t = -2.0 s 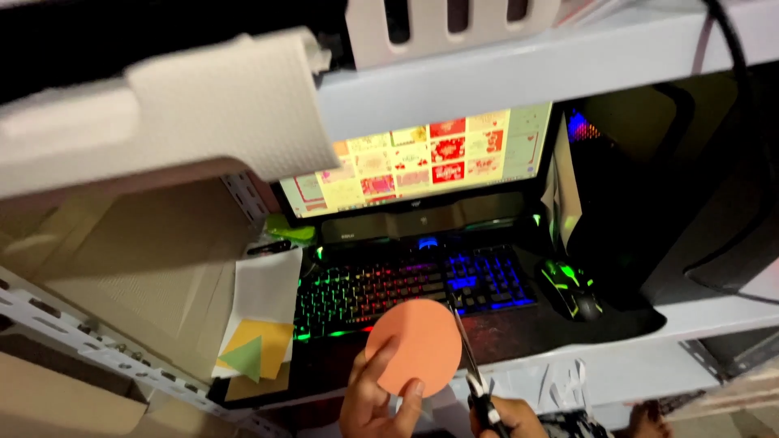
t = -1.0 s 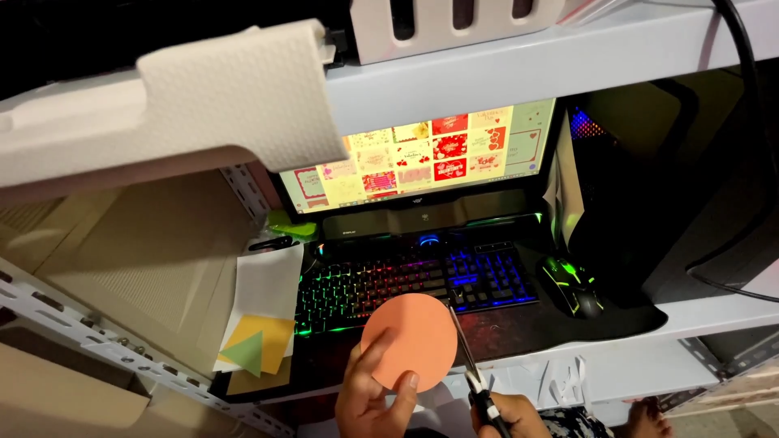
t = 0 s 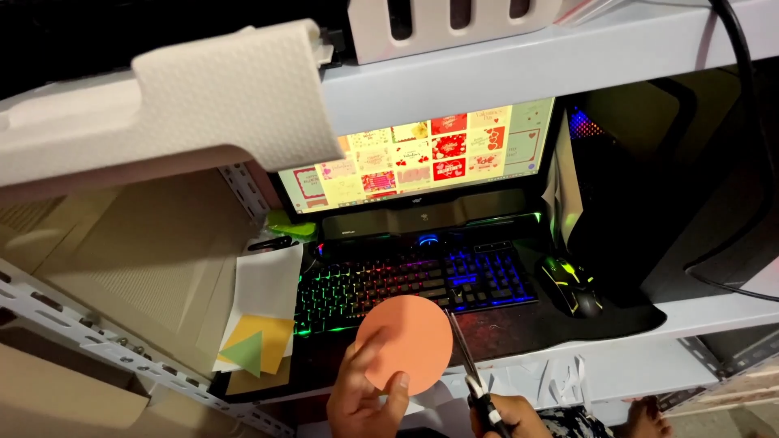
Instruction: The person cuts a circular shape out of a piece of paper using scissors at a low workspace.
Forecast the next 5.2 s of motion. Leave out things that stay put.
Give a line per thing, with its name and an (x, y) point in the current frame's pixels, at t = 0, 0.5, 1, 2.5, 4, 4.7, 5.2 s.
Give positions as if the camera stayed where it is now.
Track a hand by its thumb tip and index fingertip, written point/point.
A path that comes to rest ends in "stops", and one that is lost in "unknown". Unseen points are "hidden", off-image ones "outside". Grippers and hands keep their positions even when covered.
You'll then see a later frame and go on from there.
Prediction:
orange paper circle: (404, 344) (411, 347) (413, 349) (414, 328) (439, 347) stops
black and white scissors: (476, 382) (477, 379) (478, 380) (487, 366) (498, 383) (497, 377) (500, 375)
left hand: (408, 384)/(387, 343) (414, 385)/(395, 351) (416, 387)/(395, 345) (409, 369)/(397, 319) (435, 388)/(426, 337) stops
right hand: (482, 432)/(484, 434) (486, 431)/(477, 428) (482, 431)/(481, 433) (494, 419)/(489, 420) (510, 433)/outside (511, 431)/(502, 435) (513, 429)/(505, 431)

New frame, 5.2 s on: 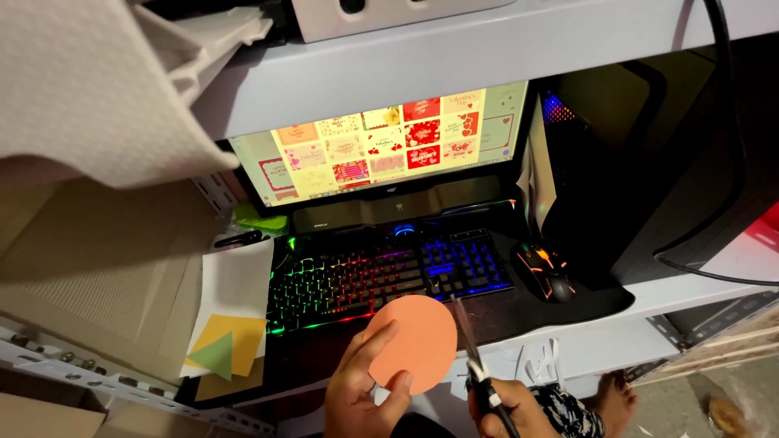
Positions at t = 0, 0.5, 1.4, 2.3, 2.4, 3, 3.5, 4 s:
orange paper circle: (410, 344) (446, 346) (399, 351) (394, 349) stops
black and white scissors: (477, 367) (529, 309) (460, 380) stops
left hand: (405, 385)/(400, 333) (418, 371)/(382, 296) (394, 366)/(364, 321) (391, 365)/(355, 321) stops
right hand: (490, 423)/(483, 423) (475, 352)/(482, 348) (464, 429)/(460, 433) (466, 429)/(459, 430) (467, 433)/(452, 418) (464, 433)/(463, 436) (459, 433)/(466, 437) (455, 431)/(469, 435)

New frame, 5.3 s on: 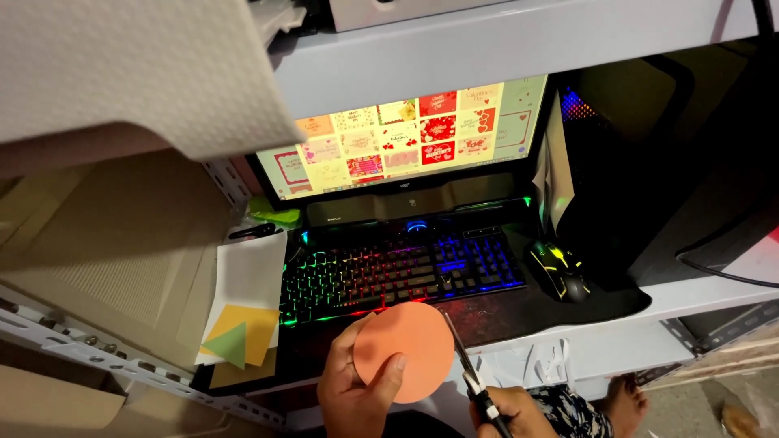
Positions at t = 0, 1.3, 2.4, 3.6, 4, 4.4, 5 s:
orange paper circle: (404, 352) (394, 344) (392, 347) (389, 347) (398, 339) (417, 329) (253, 314)
black and white scissors: (472, 382) (465, 386) (454, 384) (454, 382) (468, 367) (477, 356) (476, 284)
left hand: (401, 368)/(370, 322) (391, 358)/(354, 317) (393, 364)/(352, 326) (390, 361)/(356, 324) (394, 352)/(366, 309) (400, 338)/(384, 298) (238, 316)/(241, 282)
right hand: (472, 432)/(491, 432) (471, 434)/(456, 416) (453, 433)/(456, 434) (447, 430)/(461, 434) (468, 411)/(470, 426) (475, 397)/(471, 406) (459, 323)/(458, 325)

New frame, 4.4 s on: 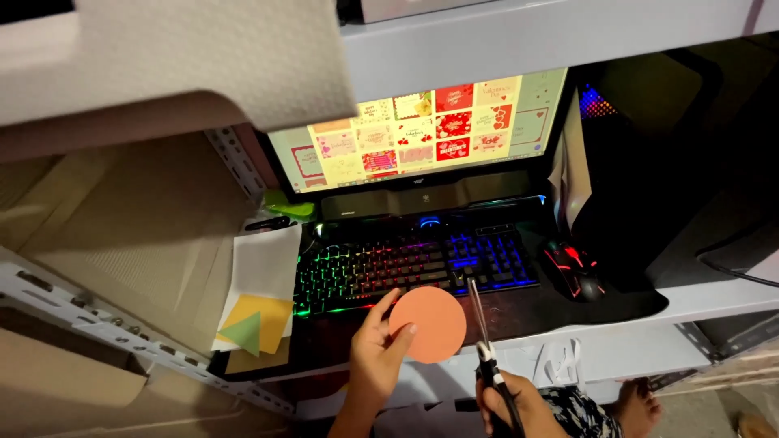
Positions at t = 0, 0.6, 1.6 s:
orange paper circle: (427, 324) (265, 305) (256, 329)
black and white scissors: (487, 353) (487, 281) (481, 279)
left hand: (411, 332)/(395, 292) (251, 307)/(254, 274) (247, 335)/(256, 288)
right hand: (484, 393)/(480, 402) (469, 319)/(468, 321) (461, 313)/(462, 313)

